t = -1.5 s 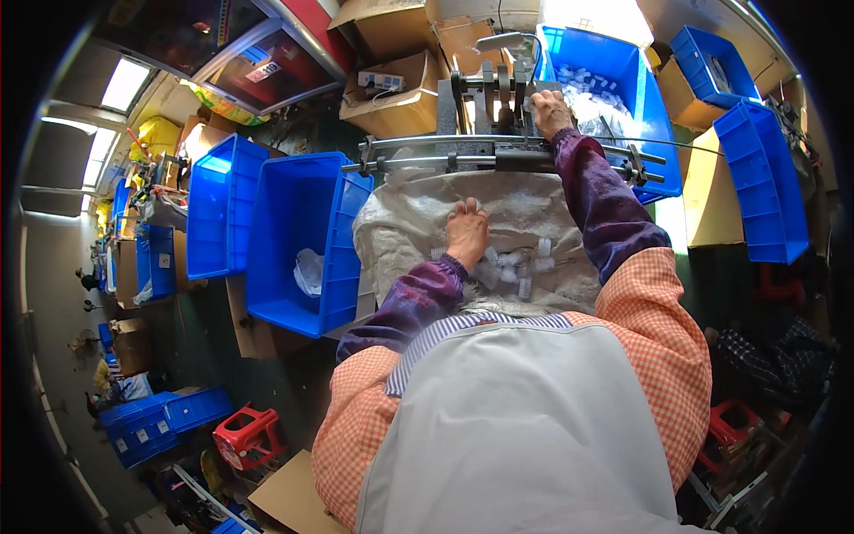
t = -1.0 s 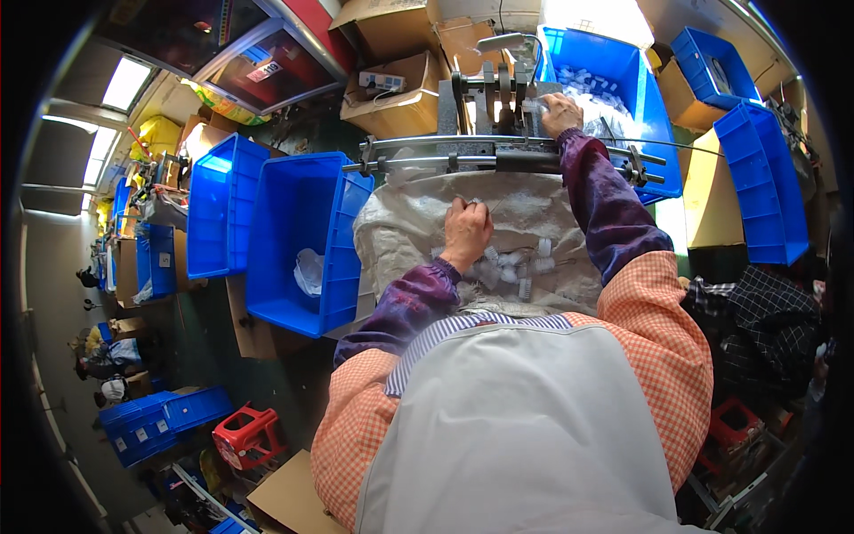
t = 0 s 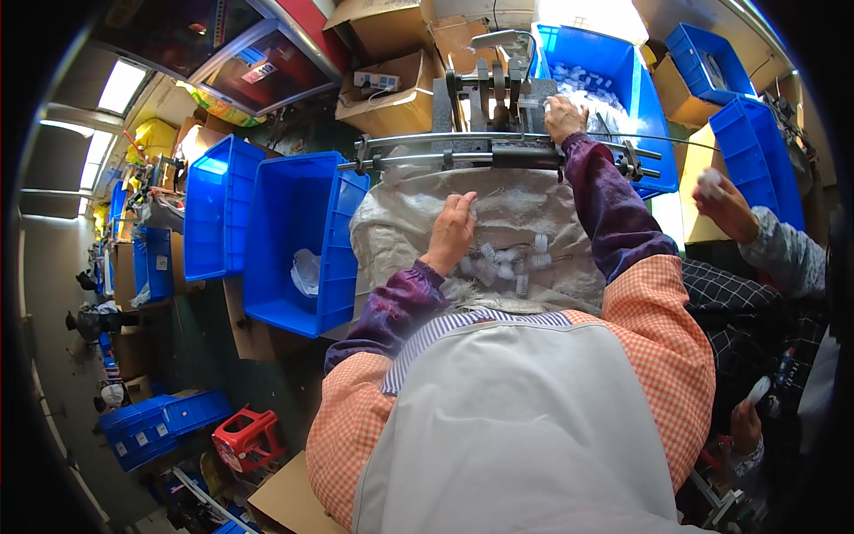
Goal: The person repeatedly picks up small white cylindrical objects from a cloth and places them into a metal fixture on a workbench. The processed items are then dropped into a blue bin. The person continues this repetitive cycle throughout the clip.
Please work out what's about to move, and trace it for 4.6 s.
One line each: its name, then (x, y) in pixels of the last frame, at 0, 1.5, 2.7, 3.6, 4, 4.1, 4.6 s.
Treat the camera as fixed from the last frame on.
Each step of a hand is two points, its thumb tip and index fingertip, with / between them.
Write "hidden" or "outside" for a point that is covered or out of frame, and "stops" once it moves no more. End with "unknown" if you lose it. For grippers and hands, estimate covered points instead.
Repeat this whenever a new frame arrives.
small white plastic cylinder: (472, 210) (559, 155) (524, 104) (514, 106) (522, 104) (529, 103) (582, 94)
small white plastic cylinder: hidden hidden hidden hidden (496, 233) (496, 228) (512, 193)
sliding metal fixture carriage with black grip: (522, 156) hidden (519, 156) (490, 158) (509, 156) (522, 157) (524, 157)
left hand: (470, 212)/(474, 195) (567, 159)/(557, 148) (508, 222)/(502, 210) (529, 238)/(524, 217) (496, 214)/(495, 221) (490, 213)/(493, 216) (506, 200)/(506, 189)
right hand: (547, 110)/(549, 105) (573, 151)/(566, 140) (528, 105)/(526, 100) (514, 113)/(521, 106) (533, 116)/(538, 108) (543, 115)/(547, 108) (573, 107)/(571, 92)

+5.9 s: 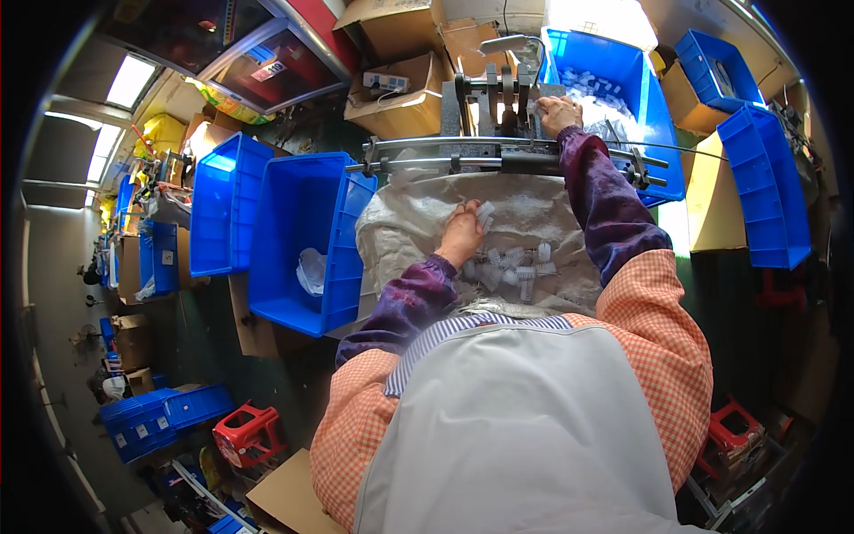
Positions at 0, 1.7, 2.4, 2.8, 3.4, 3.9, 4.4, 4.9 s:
small white plastic cylinder: (484, 211) (532, 152) (533, 107) (533, 108) (534, 109) (534, 109) (517, 109) (565, 98)
small white plastic cylinder: hidden hidden (488, 216) (482, 215) (481, 214) (477, 211) (479, 199) (500, 197)
sliding metal fixture carriage with black grip: (530, 162) (530, 162) (530, 162) (530, 162) (530, 162) (528, 162) (484, 162) (532, 162)
left hand: (480, 223)/(477, 203) (516, 194)/(506, 174) (492, 222)/(490, 206) (488, 220)/(483, 204) (488, 218)/(483, 204) (485, 216)/(480, 202) (485, 205)/(480, 191) (498, 197)/(493, 188)
right hand: (536, 109)/(539, 104) (537, 152)/(531, 145) (538, 110)/(541, 105) (537, 110)/(540, 105) (538, 110)/(540, 105) (549, 118)/(555, 109) (519, 118)/(524, 111) (571, 107)/(570, 103)

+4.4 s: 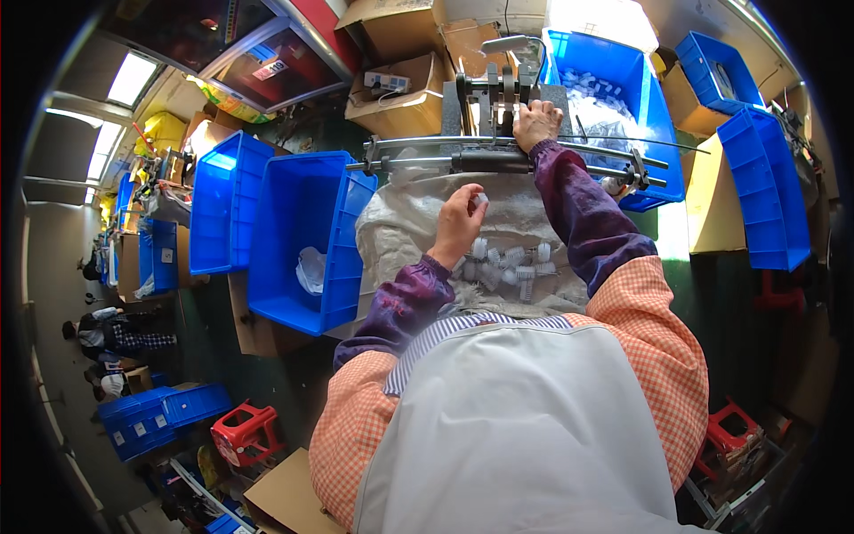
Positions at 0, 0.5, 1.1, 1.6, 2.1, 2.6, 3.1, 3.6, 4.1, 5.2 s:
small white plastic cylinder: (518, 109) (566, 99) hidden hidden hidden hidden hidden hidden hidden hidden
small white plastic cylinder: (479, 199) (500, 197) (549, 121) (533, 108) (533, 109) (525, 108) (580, 86) hidden hidden hidden
small white plastic cylinder: hidden hidden hidden hidden (474, 223) (474, 211) (500, 197) (550, 121) (535, 106) (543, 107)
sliding metal fixture carriage with black grip: (484, 162) (532, 162) (532, 162) (532, 162) (527, 163) (505, 162) (533, 162) stops
left hand: (484, 204)/(480, 191) (498, 196)/(493, 188) (495, 228)/(484, 206) (487, 245)/(488, 239) (477, 227)/(481, 223) (470, 205)/(472, 199) (495, 195)/(495, 186) (481, 231)/(469, 208) (466, 248)/(467, 243) (478, 233)/(476, 230)
right hand: (520, 118)/(524, 111) (572, 108)/(571, 104) (545, 123)/(544, 117) (538, 110)/(538, 104) (543, 122)/(551, 114) (530, 120)/(536, 113) (593, 103)/(596, 97) (546, 122)/(545, 119) (539, 110)/(539, 107) (545, 112)/(546, 103)

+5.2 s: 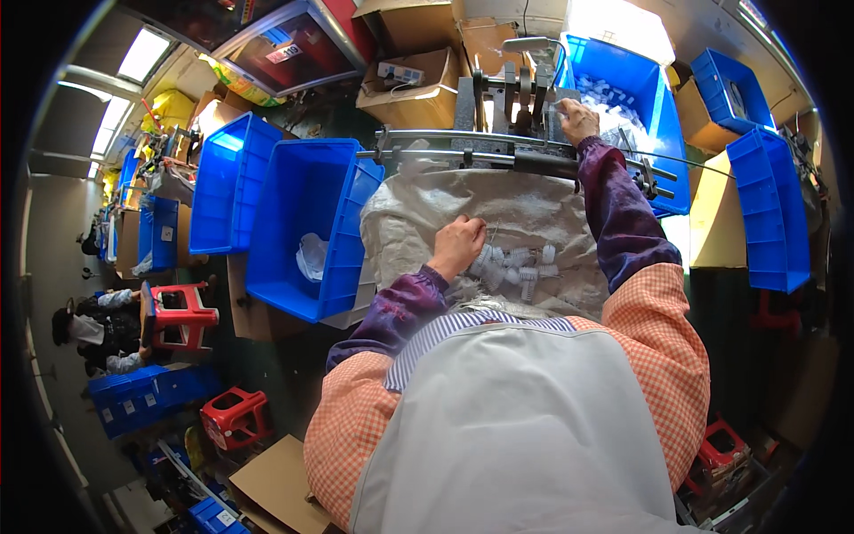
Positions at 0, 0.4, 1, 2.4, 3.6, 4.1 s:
small white plastic cylinder: (479, 228) (481, 231) (480, 228) (518, 191) (553, 110) (537, 111)
small white plastic cylinder: hidden hidden hidden hidden (517, 237) (503, 226)
sliding metal fixture carriage with black grip: (544, 162) (544, 162) (544, 162) (544, 162) (544, 162) (507, 159)
left hand: (484, 230)/(482, 227) (485, 233)/(482, 231) (478, 234)/(476, 225) (511, 197)/(511, 185) (509, 251)/(514, 243) (499, 227)/(503, 224)
right hand: (558, 114)/(560, 106) (557, 112)/(557, 106) (560, 115)/(565, 108) (573, 133)/(571, 113) (559, 115)/(565, 109) (535, 118)/(541, 112)

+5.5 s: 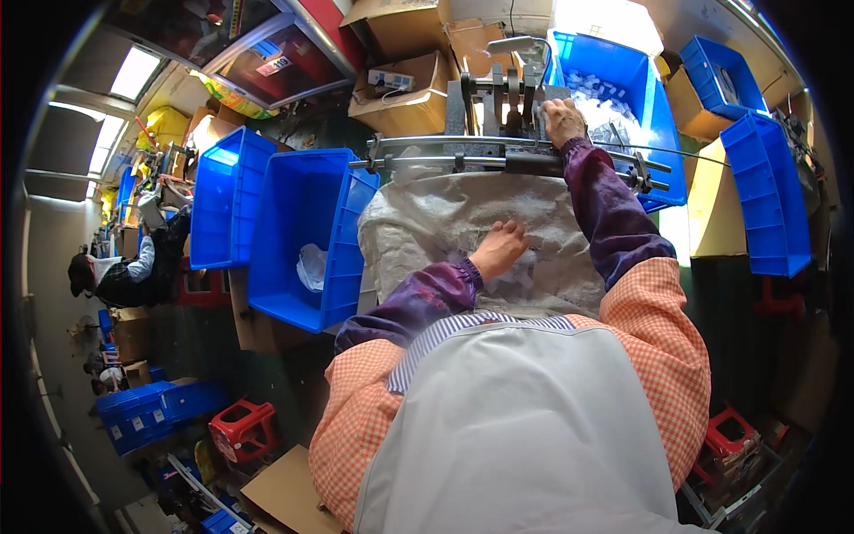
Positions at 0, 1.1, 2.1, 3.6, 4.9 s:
small white plastic cylinder: (540, 109) (536, 110) (596, 80) hidden hidden
small white plastic cylinder: hidden (501, 223) (521, 191) (536, 110) (563, 109)
small white plastic cylinder: hidden hidden hidden (503, 221) (507, 201)
left hand: (517, 251)/(523, 242) (493, 223)/(499, 214) (510, 195)/(510, 184) (503, 219)/(502, 213) (501, 201)/(498, 194)
right hand: (546, 114)/(545, 109) (547, 121)/(553, 115) (591, 105)/(596, 97) (541, 112)/(542, 108) (562, 117)/(564, 111)

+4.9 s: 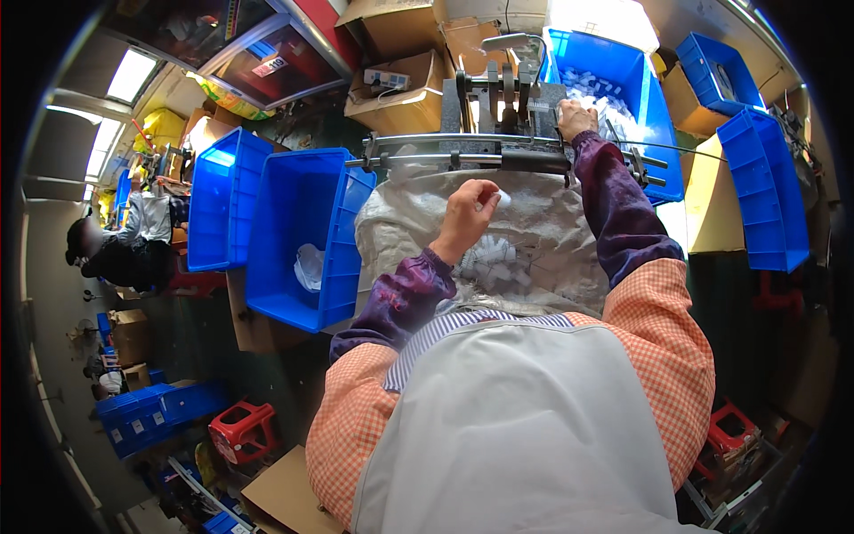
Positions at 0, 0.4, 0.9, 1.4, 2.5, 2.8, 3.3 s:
small white plastic cylinder: (502, 198) (523, 172) (534, 107) (531, 104) (529, 106) (552, 113) hidden
small white plastic cylinder: hidden hidden hidden (475, 228) (455, 200) (464, 210) (463, 203)
left hand: (496, 198)/(493, 191) (514, 177)/(511, 167) (482, 268)/(475, 253) (469, 238)/(474, 229) (447, 216)/(453, 205) (461, 215)/(469, 205) (464, 218)/(467, 208)
right hand: (557, 113)/(559, 107) (546, 153)/(535, 135) (541, 109)/(541, 104) (534, 107)/(535, 102) (540, 119)/(545, 112) (568, 113)/(563, 100) (593, 93)/(597, 81)

